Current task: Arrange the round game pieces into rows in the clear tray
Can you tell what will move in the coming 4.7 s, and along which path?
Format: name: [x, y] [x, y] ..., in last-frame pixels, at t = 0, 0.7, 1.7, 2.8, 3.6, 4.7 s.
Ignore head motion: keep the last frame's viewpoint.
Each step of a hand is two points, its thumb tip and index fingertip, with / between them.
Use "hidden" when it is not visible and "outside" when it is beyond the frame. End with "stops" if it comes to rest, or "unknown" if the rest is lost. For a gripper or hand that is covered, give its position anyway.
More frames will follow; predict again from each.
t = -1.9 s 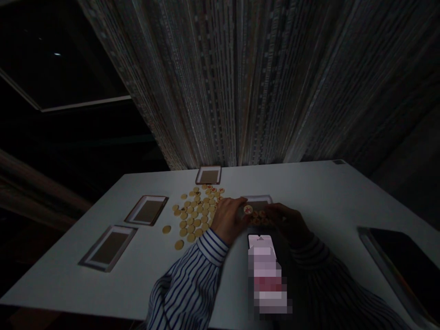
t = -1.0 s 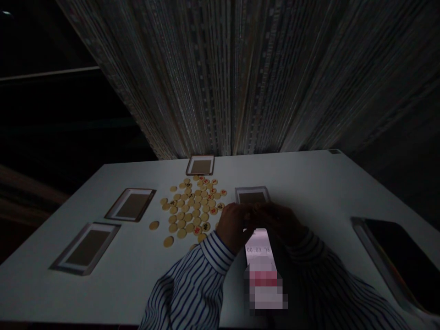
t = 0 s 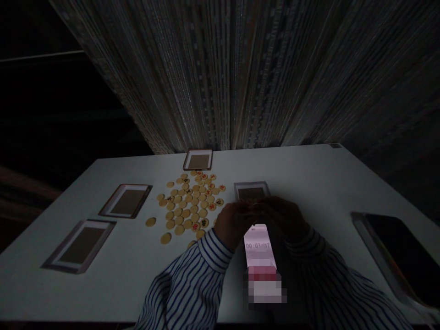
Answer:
round wooden game piece with red character: [253, 203] [253, 203] [254, 203] [253, 204] [259, 197] [263, 191]
left hand: [253, 218]/[248, 204] [249, 212]/[249, 207] [248, 212]/[250, 205] [248, 209]/[250, 206] [241, 207]/[243, 203] [240, 210]/[241, 203]
right hand: [258, 206]/[255, 204] [258, 207]/[253, 205] [260, 210]/[254, 206] [254, 216]/[249, 203] [263, 205]/[258, 199] [263, 193]/[261, 190]

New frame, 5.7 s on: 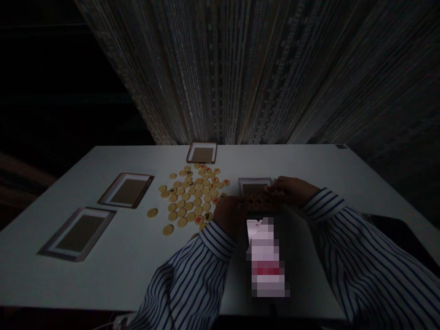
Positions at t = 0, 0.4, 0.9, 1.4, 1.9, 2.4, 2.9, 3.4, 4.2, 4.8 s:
right hand: [272, 197]/[266, 192] [271, 198]/[266, 195] [272, 199]/[267, 196] [273, 196]/[268, 190] [275, 206]/[270, 205] [273, 196]/[267, 193] [270, 189]/[265, 187] stops

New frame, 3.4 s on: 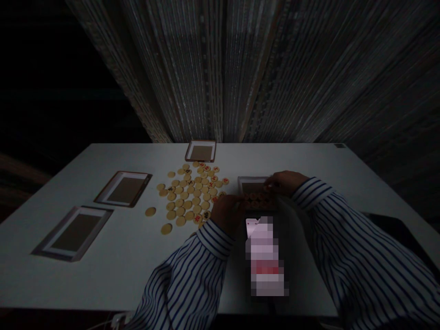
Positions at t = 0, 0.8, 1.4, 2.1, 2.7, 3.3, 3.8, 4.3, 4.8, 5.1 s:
left hand: [242, 203]/[244, 198] [241, 203]/[243, 198] [240, 203]/[242, 198] [241, 203]/[242, 198] [241, 203]/[242, 199] [242, 206]/[242, 203] [242, 209]/[242, 205] [232, 196]/[235, 195] [214, 186]/[215, 186] [202, 181]/[203, 178]
right hand: [269, 189]/[264, 187] [268, 189]/[265, 186] [271, 188]/[267, 184] [269, 195]/[264, 192] [274, 194]/[267, 190] [276, 201]/[271, 191] [276, 200]/[270, 190] [285, 191]/[282, 193] [288, 189]/[284, 190] [293, 185]/[289, 185]

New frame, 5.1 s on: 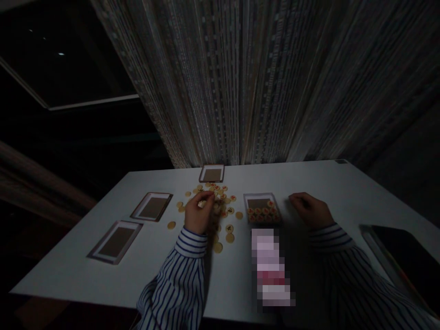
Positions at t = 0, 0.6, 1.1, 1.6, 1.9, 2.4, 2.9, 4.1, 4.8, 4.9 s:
round wooden game piece with red character: [233, 198] [233, 198] [233, 198] [232, 193] [233, 194] [234, 195] [235, 195] [247, 187] stops
left hand: [213, 196]/[214, 195] [208, 199]/[209, 199] [225, 207]/[226, 201] [235, 198]/[234, 194] [234, 197]/[235, 194] [234, 198]/[236, 195] [234, 197]/[236, 194] [247, 191]/[247, 184] stops
right hand: [291, 199]/[289, 200] [268, 188]/[266, 189] [254, 185]/[252, 186] [253, 189]/[251, 190] [254, 190]/[251, 190] [255, 190]/[253, 189] [257, 189]/[254, 188] [250, 191]/[248, 189] stops

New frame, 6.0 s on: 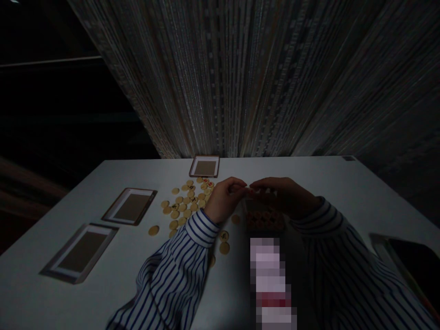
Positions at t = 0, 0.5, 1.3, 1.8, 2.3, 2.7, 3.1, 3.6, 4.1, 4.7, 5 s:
round wooden game piece with red character: [250, 190] [253, 190] hidden hidden hidden hidden hidden hidden hidden hidden [267, 202]
left hand: [247, 190]/[246, 187] [249, 191]/[248, 190] [242, 200]/[246, 196] [242, 203]/[246, 199] [243, 205]/[245, 199] stops
right hand: [253, 196]/[250, 193] [253, 196]/[249, 192] [266, 204]/[260, 202] [264, 205]/[263, 206] [263, 206]/[263, 205] [263, 206]/[263, 205] [264, 206]/[263, 206] [265, 207]/[264, 207] [265, 207]/[264, 207] [270, 202]/[266, 199] [271, 194]/[266, 194]

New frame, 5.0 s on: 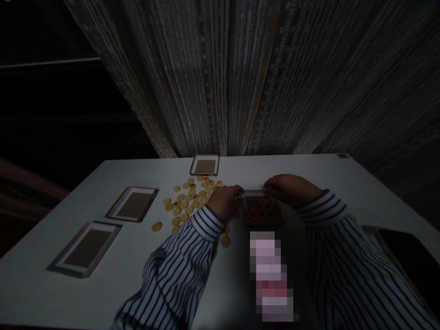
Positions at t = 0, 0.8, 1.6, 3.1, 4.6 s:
left hand: [240, 199]/[243, 193] [218, 212]/[222, 210] [188, 228]/[189, 225] [169, 227]/[173, 224] [201, 198]/[204, 194]
right hand: [268, 190]/[264, 190] [279, 210]/[271, 200] [273, 220]/[269, 203] [265, 218]/[260, 212] [224, 201]/[224, 200]

